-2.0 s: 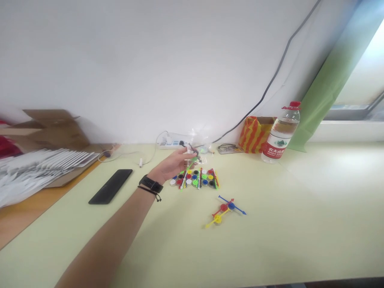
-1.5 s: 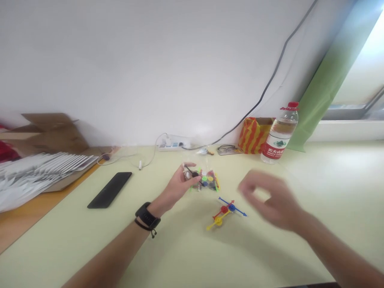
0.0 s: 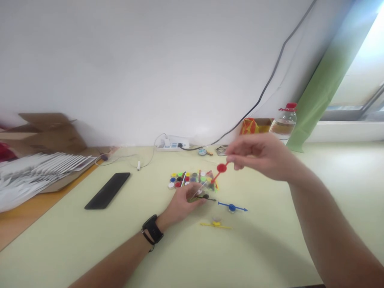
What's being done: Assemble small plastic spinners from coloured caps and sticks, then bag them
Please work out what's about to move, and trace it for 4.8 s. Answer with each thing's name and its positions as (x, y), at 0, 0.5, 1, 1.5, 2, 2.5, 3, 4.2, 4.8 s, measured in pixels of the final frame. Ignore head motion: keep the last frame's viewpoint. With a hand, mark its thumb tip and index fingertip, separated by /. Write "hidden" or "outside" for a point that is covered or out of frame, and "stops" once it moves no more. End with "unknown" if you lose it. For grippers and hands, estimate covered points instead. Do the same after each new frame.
red spinner: (221, 168) (205, 166) (208, 171) hidden hidden hidden hidden hidden hidden
left hand: (207, 201)/(206, 191) (206, 199)/(205, 190) (205, 199)/(204, 190) (206, 199)/(206, 187) (206, 199)/(204, 195) (206, 200)/(207, 191) (207, 201)/(209, 193) (207, 201)/(205, 200) (207, 203)/(209, 196)
right hand: (230, 163)/(227, 161) (215, 162)/(209, 166) (217, 164)/(206, 167) (214, 166)/(211, 171) (204, 176)/(213, 183) (213, 171)/(216, 177) (214, 172)/(220, 174) (210, 182)/(217, 185) (209, 189)/(203, 196)

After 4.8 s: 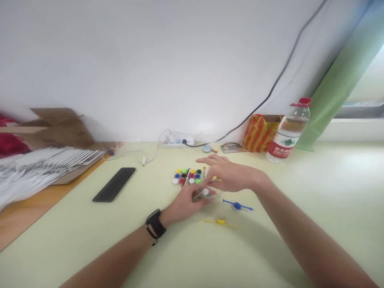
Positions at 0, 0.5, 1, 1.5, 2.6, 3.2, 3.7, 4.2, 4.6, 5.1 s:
blue spinner: (237, 206) (237, 206) (241, 183) (211, 168) (205, 189) (209, 193) (208, 192) hidden hidden hidden
yellow spinner: (221, 222) (221, 222) (221, 222) (221, 222) (221, 222) (225, 170) (210, 174) (209, 185) (209, 187) (209, 188)
left hand: (212, 200)/(214, 193) (212, 197)/(214, 192) (213, 199)/(214, 193) (213, 199)/(214, 195) (214, 199)/(213, 191) (214, 201)/(213, 188) (213, 200)/(213, 187) (213, 196)/(215, 186) (203, 182)/(213, 175) (199, 180)/(209, 178)
right hand: (213, 186)/(207, 193) (235, 178)/(237, 179) (241, 181)/(242, 184) (213, 164)/(211, 169) (218, 190)/(217, 196) (228, 178)/(224, 178) (216, 173)/(212, 177) (210, 173)/(209, 175) (204, 189)/(208, 179) (209, 194)/(205, 182)

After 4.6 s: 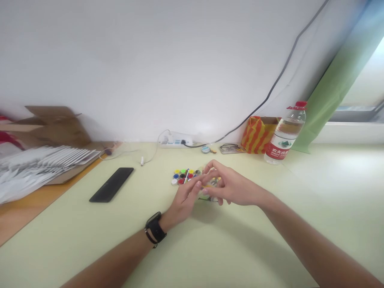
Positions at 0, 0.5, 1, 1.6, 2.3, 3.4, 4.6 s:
clear plastic bag of spinners: (208, 190) (207, 191) (206, 196) (207, 200) (208, 200) (205, 204) (212, 204)
red spinner: (214, 198) (213, 201) (212, 204) (213, 208) (214, 208) (212, 211) (220, 211)
yellow spinner: (208, 187) (208, 189) (206, 193) (206, 194) (207, 193) (205, 197) (212, 196)
left hand: (203, 183)/(212, 175) (199, 180)/(208, 178) (204, 189)/(206, 188) (202, 185)/(202, 181) (198, 181)/(199, 178) (202, 185)/(202, 185) (212, 182)/(211, 183)
right hand: (204, 190)/(208, 179) (208, 195)/(205, 182) (218, 185)/(215, 179) (215, 181)/(216, 181) (217, 181)/(212, 177) (211, 183)/(210, 187) (217, 184)/(215, 186)

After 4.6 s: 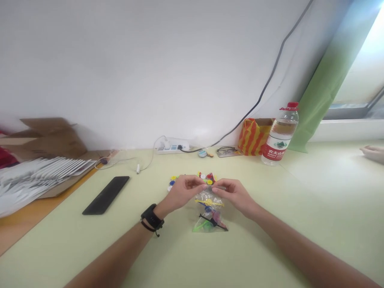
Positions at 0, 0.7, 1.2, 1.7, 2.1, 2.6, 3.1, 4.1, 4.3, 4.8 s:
clear plastic bag of spinners: (209, 210) (209, 213) (208, 215) (209, 210) (209, 208) (208, 203) stops
red spinner: (217, 218) (216, 219) (216, 221) (215, 217) (216, 215) (215, 209) (214, 208) stops
blue spinner: (208, 209) (208, 210) (207, 212) (207, 209) (208, 207) (207, 203) (207, 201) stops
yellow spinner: (209, 202) (208, 203) (207, 206) (208, 202) (208, 200) (208, 195) (207, 194) stops
left hand: (208, 188)/(208, 188) (205, 190)/(205, 190) (209, 194)/(209, 193) (204, 188)/(205, 189) (202, 190)/(202, 188) (198, 187)/(201, 183) (200, 187)/(201, 182) (200, 186)/(201, 183) (200, 186)/(200, 186) (202, 187)/(203, 183)
right hand: (213, 189)/(212, 192) (215, 188)/(213, 190) (211, 192)/(209, 194) (216, 188)/(214, 190) (217, 188)/(214, 187) (222, 187)/(217, 186) (219, 185)/(216, 180) (219, 185)/(217, 183) (219, 185)/(217, 186) (220, 188)/(216, 188)

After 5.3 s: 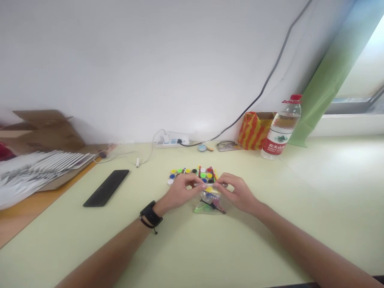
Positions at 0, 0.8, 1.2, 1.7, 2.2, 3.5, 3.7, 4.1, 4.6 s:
clear plastic bag of spinners: (209, 199) (211, 209) (212, 212) (215, 213) (215, 213) (254, 163) (251, 156) stops
red spinner: (217, 203) (219, 213) (220, 213) (223, 216) (222, 216) hidden hidden hidden hidden
blue spinner: (209, 196) (211, 205) (211, 205) (214, 208) (214, 208) hidden hidden hidden hidden
yellow spinner: (209, 190) (211, 198) (212, 198) (214, 201) (214, 201) hidden hidden hidden hidden
left hand: (207, 187)/(207, 189) (208, 191)/(207, 196) (207, 192)/(202, 196) (211, 195)/(208, 199) (208, 194)/(203, 199) (211, 192)/(207, 206) (212, 195)/(206, 208) stops
right hand: (215, 186)/(214, 189) (215, 193)/(222, 197) (219, 192)/(236, 195) (214, 193)/(221, 198) (220, 196)/(238, 196) (254, 160)/(257, 165) (250, 161)/(249, 164) (239, 165)/(243, 165) (222, 175)/(221, 176)

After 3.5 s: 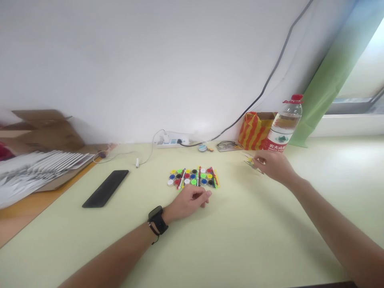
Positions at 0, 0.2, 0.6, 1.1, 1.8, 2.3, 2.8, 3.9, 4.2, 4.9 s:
clear plastic bag of spinners: (254, 163) (252, 156) stops
black cap: (211, 182) (211, 182) (211, 182) (211, 182) (211, 182) (210, 194) (210, 196) (211, 201) stops
black stick: hidden hidden hidden hidden hidden hidden (215, 180) (219, 176) (220, 174) (211, 197)
left hand: (211, 193)/(207, 206) (212, 196)/(207, 208) (213, 196)/(207, 207) (212, 198)/(206, 208) (211, 198)/(206, 208) (208, 193)/(208, 194) (210, 201)/(211, 198) (211, 207)/(212, 201) (200, 199)/(202, 189) (202, 201)/(206, 198)
right hand: (255, 160)/(257, 165) (250, 161)/(249, 164) (240, 165)/(243, 165) (222, 175)/(222, 176) (215, 182)/(215, 183) (215, 193)/(216, 193) (217, 190)/(222, 191) (224, 180)/(225, 185) (230, 180)/(233, 182) (225, 201)/(228, 198)

